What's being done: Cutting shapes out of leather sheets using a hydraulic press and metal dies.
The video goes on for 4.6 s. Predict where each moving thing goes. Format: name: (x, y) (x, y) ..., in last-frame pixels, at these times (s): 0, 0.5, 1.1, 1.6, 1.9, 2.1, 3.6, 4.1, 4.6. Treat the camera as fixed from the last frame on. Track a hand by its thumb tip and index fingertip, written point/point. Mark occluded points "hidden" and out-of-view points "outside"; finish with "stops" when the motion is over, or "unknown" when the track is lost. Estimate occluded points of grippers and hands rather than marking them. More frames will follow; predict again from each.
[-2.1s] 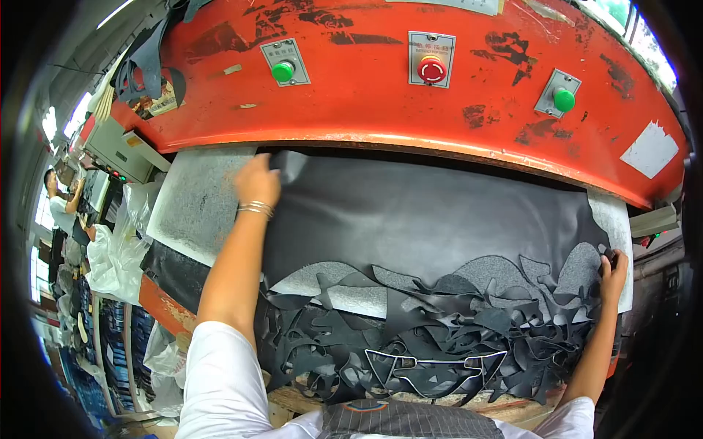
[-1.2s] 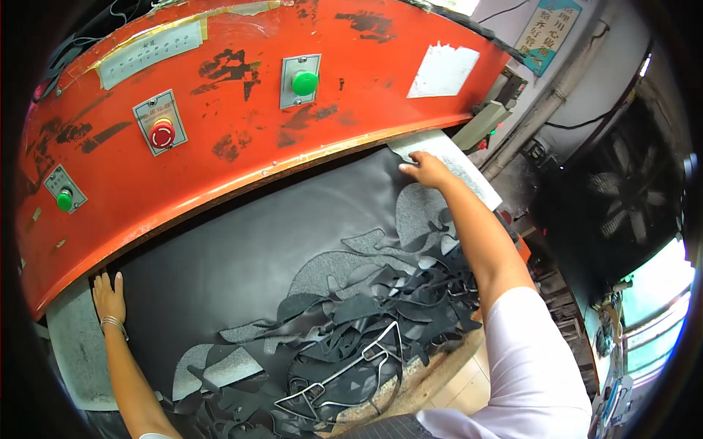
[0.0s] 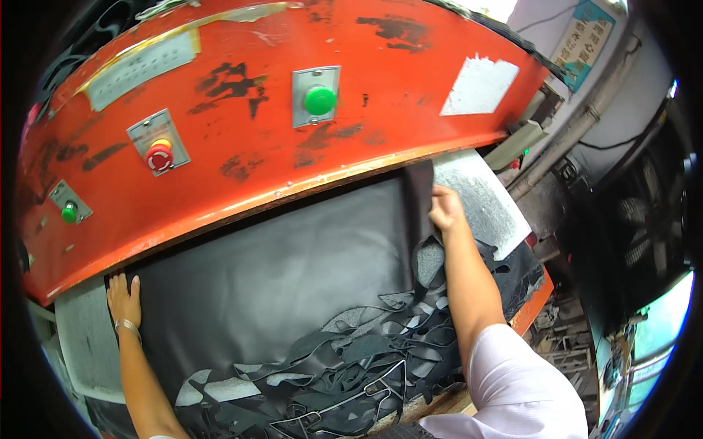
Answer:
black leather sheet: (280, 269) (295, 265) (303, 255) (336, 247) (324, 259) (313, 269) (190, 361) stops
large curved metal cutting die: (346, 404) (346, 404) (346, 404) (346, 404) (346, 404) (346, 404) outside (154, 431) (139, 380)
left hand: (134, 280)/(119, 275) (126, 284)/(112, 281) (129, 279)/(115, 275) (129, 278)/(116, 274) (126, 293)/(111, 286) (132, 319)/(116, 305) outside outside (129, 381)/(120, 370)
right hand: (431, 186)/(419, 179) (397, 153)/(404, 135) (429, 184)/(433, 190) (498, 221)/(505, 224) (469, 224)/(475, 204) (422, 216)/(422, 188) outside outside (179, 409)/(161, 386)

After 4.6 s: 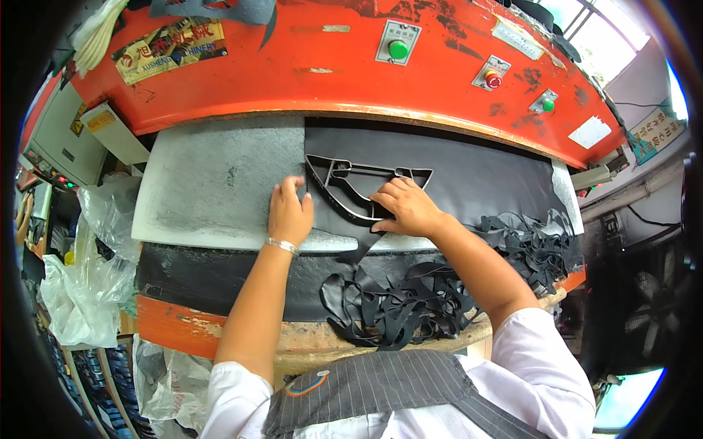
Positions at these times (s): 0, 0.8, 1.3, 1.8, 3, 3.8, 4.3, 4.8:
large curved metal cutting die: (366, 187) (377, 185) (398, 185) (398, 185) (398, 185) (398, 143) (412, 165) (421, 165)
sliding press table with white cutting board: (357, 247) (357, 247) (452, 246) (526, 242) (396, 239) (392, 245) stops
left hand: (308, 196)/(300, 181) (304, 181)/(298, 170) (300, 208)/(289, 191) (520, 155)/(519, 158) (370, 294)/(361, 287) (344, 218)/(337, 200) (352, 185)/(345, 176) (348, 180)/(345, 175)
right hand: (380, 231)/(376, 202) (400, 216)/(419, 189) (468, 279)/(484, 251) (609, 148)/(615, 150) (464, 287)/(461, 278) (452, 130)/(457, 129) (444, 161)/(445, 160) (456, 205)/(463, 175)

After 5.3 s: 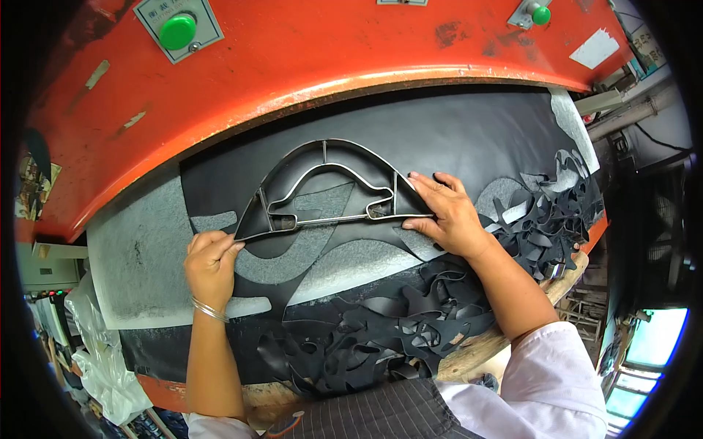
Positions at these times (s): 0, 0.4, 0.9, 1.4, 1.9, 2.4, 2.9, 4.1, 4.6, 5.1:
large curved metal cutting die: (327, 192) (330, 202) (340, 239) (354, 283) (369, 332) (321, 241) (349, 242) (525, 173) (474, 183) (473, 180)
sliding press table with white cutting board: (357, 280) (364, 286) outside (381, 323) (353, 258) (349, 236) (368, 229) stops
left hand: (238, 246)/(233, 240) (237, 258)/(231, 250) outside outside outside/(325, 438) (257, 221)/(247, 202) (271, 212)/(267, 196) (512, 260)/(474, 241) (448, 236)/(408, 214) (445, 233)/(404, 211)
right hand: (408, 227)/(412, 180) (411, 238)/(419, 187) (682, 202)/(685, 178) (444, 425)/(449, 399) (430, 418)/(437, 411) (425, 396)/(424, 391) (422, 416)/(421, 380) (535, 196)/(511, 118) (471, 204)/(442, 151) (501, 205)/(509, 164)

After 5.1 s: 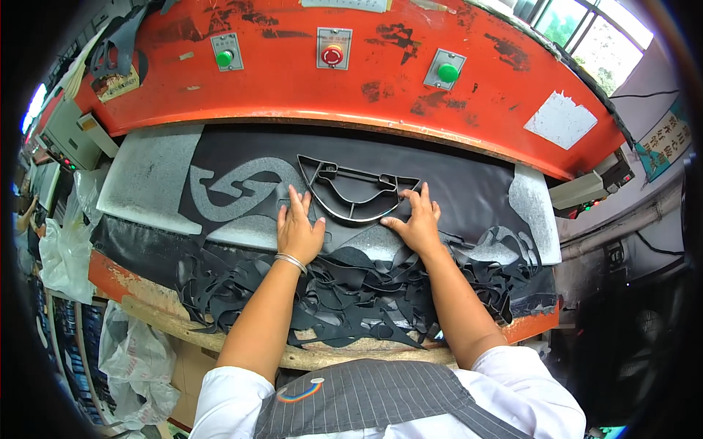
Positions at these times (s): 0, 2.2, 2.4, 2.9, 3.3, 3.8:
large curved metal cutting die: (355, 190) hidden (353, 199) (346, 197) (398, 155) (388, 182)
sliding press table with white cutting board: (324, 252) (316, 246) (312, 245) (342, 252) stops
left hand: (319, 220)/(289, 184) (328, 350)/(322, 348) (329, 350)/(322, 349) (341, 248)/(335, 227) (331, 243)/(327, 222) (324, 195)/(319, 180)
right hand: (383, 225)/(401, 194) (362, 365)/(360, 345) (381, 359)/(375, 344) (317, 206)/(316, 201) (431, 126)/(436, 123) (419, 177)/(421, 180)

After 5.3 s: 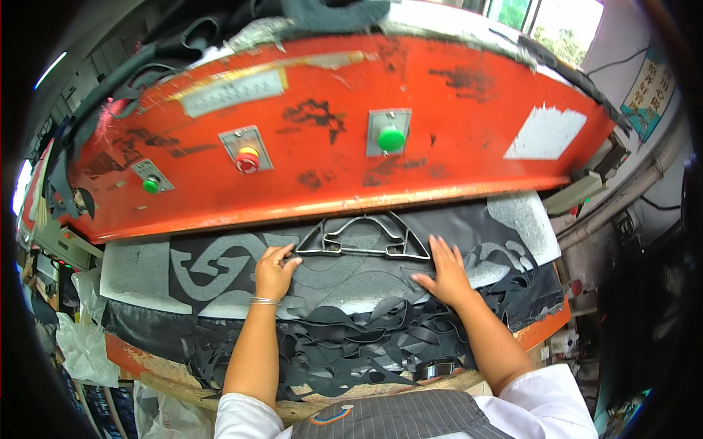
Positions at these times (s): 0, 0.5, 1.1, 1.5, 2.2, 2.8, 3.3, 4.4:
large curved metal cutting die: (362, 237) hidden hidden hidden (407, 258) outside outside outside
sliding press table with white cutting board: (330, 313) (279, 360) (270, 338) (281, 328) (371, 307) stops
left hand: (295, 259)/(289, 248) (122, 263)/(130, 263) (386, 407)/(378, 406) (397, 392)/(384, 396) (389, 418)/(380, 426) outside unknown
right hand: (415, 277)/(431, 239) (431, 230)/(453, 220) (414, 408)/(405, 394) (433, 398)/(420, 387) (449, 278)/(445, 238) outside outside outside

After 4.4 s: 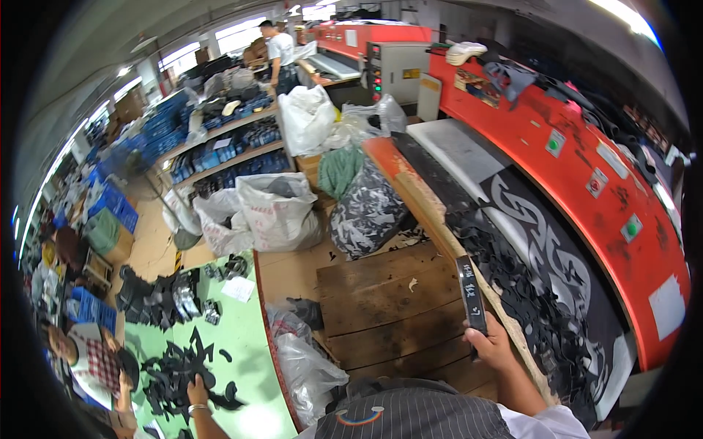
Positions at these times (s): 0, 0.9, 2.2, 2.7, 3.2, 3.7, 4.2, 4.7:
large curved metal cutting die: (471, 299) (609, 295) (603, 292) hidden hidden hidden (608, 291) (640, 306)
sliding press table with white cutting board: (511, 258) (511, 258) (511, 258) (511, 258) (579, 259) (582, 281) (471, 295) (471, 295)
left hand: (195, 373)/(199, 376) (554, 253)/(551, 249) (587, 294)/(589, 287) (538, 153)/(523, 137) (542, 254)/(541, 255) (553, 304)/(546, 303) (588, 309)/(592, 299) (586, 313)/(591, 302)
right hand: (467, 333)/(468, 327) (594, 307)/(598, 304) (600, 319)/(609, 315) (615, 243)/(625, 238) (574, 316)/(577, 321) (558, 359)/(569, 348) (595, 296)/(608, 281) (627, 324)/(633, 322)

